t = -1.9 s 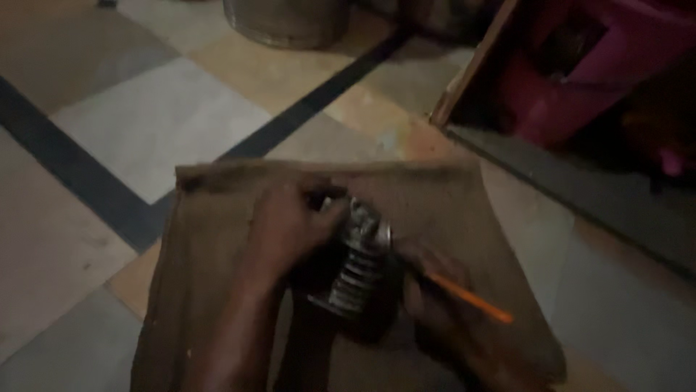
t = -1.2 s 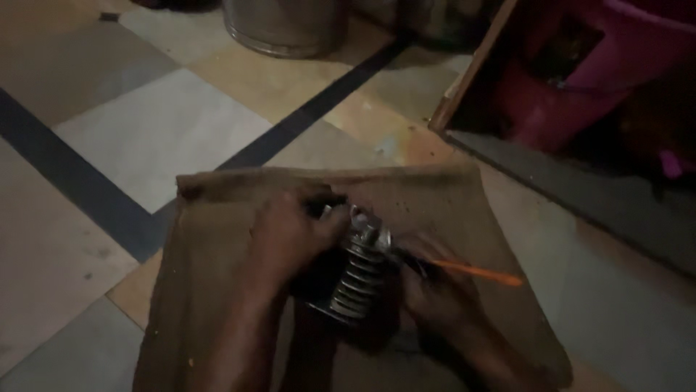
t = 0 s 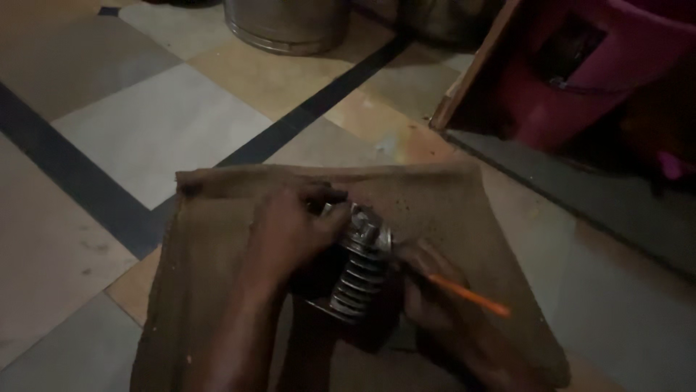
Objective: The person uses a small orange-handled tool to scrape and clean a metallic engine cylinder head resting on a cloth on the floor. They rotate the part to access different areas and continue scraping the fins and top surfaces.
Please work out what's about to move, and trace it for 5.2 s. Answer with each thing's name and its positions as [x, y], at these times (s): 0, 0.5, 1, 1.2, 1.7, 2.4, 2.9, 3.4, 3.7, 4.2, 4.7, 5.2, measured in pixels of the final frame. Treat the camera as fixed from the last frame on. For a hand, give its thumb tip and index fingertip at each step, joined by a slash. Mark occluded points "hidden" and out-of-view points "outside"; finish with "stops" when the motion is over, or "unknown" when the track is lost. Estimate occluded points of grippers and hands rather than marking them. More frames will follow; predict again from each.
orange-handled knife: [448, 285] [456, 266] [456, 251] [458, 264] [454, 260] [451, 254] [451, 264] [440, 270] [429, 254] [426, 278] [453, 284] [478, 219]
left hand: [346, 208]/[337, 191] [344, 208]/[336, 192] [344, 211]/[335, 193] [343, 208]/[334, 192] [345, 206]/[332, 188] [342, 211]/[334, 194] [343, 210]/[332, 192] [345, 209]/[333, 188] [343, 207]/[334, 186] [342, 211]/[330, 190] [342, 213]/[332, 195] [305, 203]/[285, 172]
right hand: [408, 261]/[395, 256] [405, 260]/[398, 249] [413, 248]/[405, 237] [410, 254]/[400, 244] [409, 260]/[398, 242] [406, 258]/[396, 252] [407, 259]/[401, 246] [400, 258]/[390, 238] [403, 255]/[391, 249] [405, 267]/[398, 256] [402, 266]/[396, 259] [418, 230]/[416, 236]

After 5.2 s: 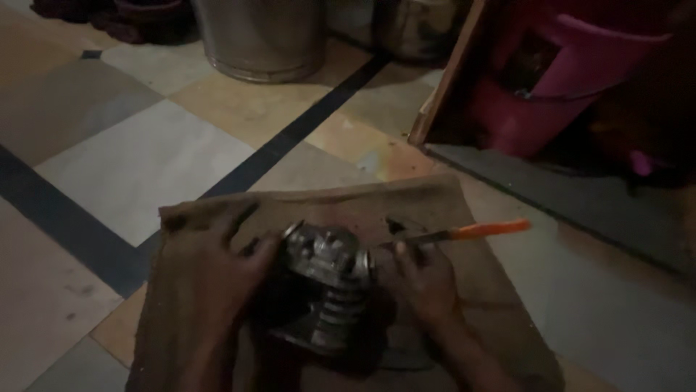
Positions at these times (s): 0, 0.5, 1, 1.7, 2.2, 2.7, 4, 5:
finned metal cylinder head: [319, 287] [330, 293] [334, 303] [339, 296] [332, 299] [331, 295] [339, 297] [333, 298]
orange-handled knife: [451, 234] [430, 262] [515, 274] [448, 272] [444, 275] [437, 284] [469, 295] [437, 338]
left hand: [280, 232]/[259, 203] [260, 214]/[267, 224] [286, 243]/[294, 238] [273, 237]/[286, 249] [267, 243]/[285, 252] [270, 245]/[281, 251] [312, 246]/[305, 242] [334, 245]/[318, 238]
right hand: [394, 249]/[394, 254] [408, 292]/[366, 279] [436, 282]/[433, 252] [407, 295]/[400, 292] [393, 296]/[391, 306] [391, 286]/[385, 287] [420, 282]/[413, 267] [428, 344]/[412, 319]

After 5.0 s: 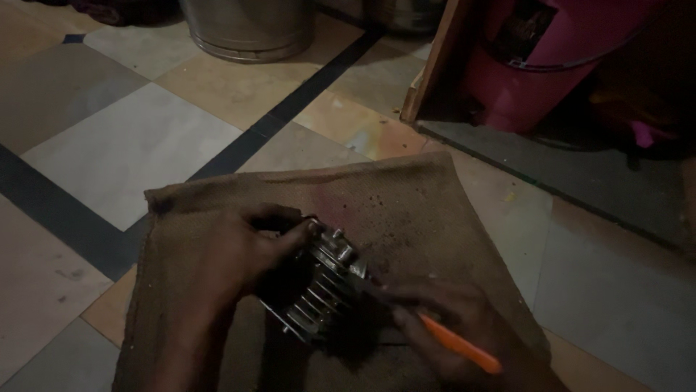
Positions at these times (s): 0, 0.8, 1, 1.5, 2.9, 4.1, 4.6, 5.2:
orange-handled knife: [419, 319] [392, 329] [407, 318] [404, 324] [377, 345] [398, 342] [420, 320] [427, 297]
right hand: [409, 325]/[394, 301] [378, 330]/[370, 326] [383, 287]/[368, 286] [384, 318]/[373, 295] [370, 326]/[366, 300] [390, 334]/[379, 313] [390, 307]/[383, 285] [388, 294]/[388, 296]

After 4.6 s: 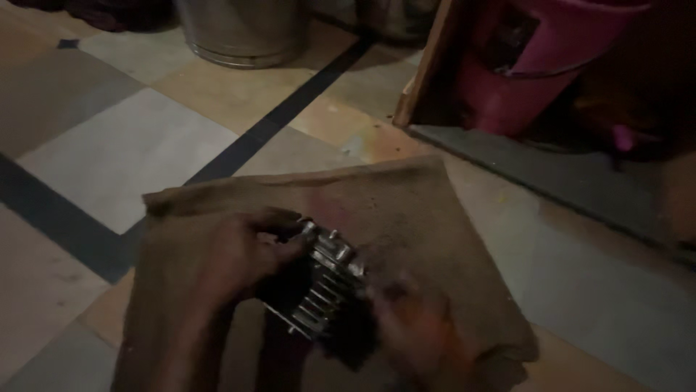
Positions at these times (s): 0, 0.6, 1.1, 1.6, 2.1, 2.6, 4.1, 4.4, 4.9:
orange-handled knife: [413, 318] [420, 295] [383, 343] [418, 280] [426, 267] [426, 283] [422, 301] [407, 295] [438, 280]
right hand: [384, 305]/[377, 284] [383, 293]/[383, 295] [371, 317]/[366, 302] [380, 281]/[383, 284] [391, 262]/[391, 272] [380, 284]/[381, 288] [382, 271]/[393, 262] [382, 273]/[393, 269] [390, 280]/[398, 274]

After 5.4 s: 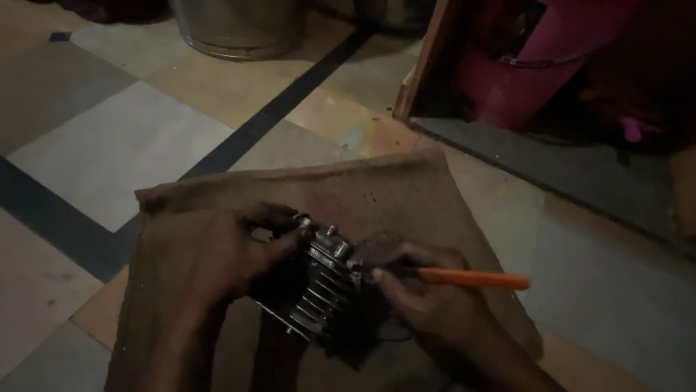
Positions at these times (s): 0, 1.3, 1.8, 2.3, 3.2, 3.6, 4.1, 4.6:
orange-handled knife: [433, 275] [422, 303] [383, 323] [413, 304] [391, 266] [417, 273] [414, 250] [413, 263]
left hand: [302, 235]/[295, 216] [283, 218]/[286, 216] [293, 230]/[293, 218] stops
right hand: [377, 276]/[384, 277] [369, 289]/[369, 274] [349, 293]/[343, 275] [367, 272]/[369, 257] [360, 251]/[363, 244] [350, 255]/[350, 250] [371, 265]/[384, 255] [364, 254]/[365, 248]

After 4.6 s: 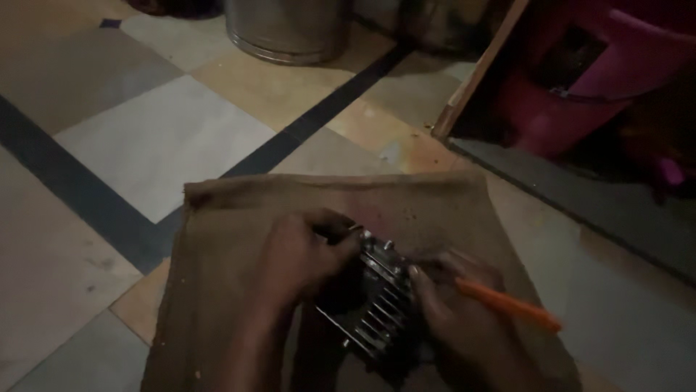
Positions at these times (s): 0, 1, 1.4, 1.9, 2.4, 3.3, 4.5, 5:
orange-handled knife: [470, 290] [465, 279] [480, 299] [472, 285] [468, 309] [470, 318] [509, 259] [453, 204]
right hand: [419, 274]/[419, 268] [421, 268]/[423, 265] [413, 272]/[415, 273] [422, 278]/[423, 271] [417, 276]/[418, 269] [420, 280]/[427, 283] [448, 259]/[446, 263] [420, 247]/[420, 243]

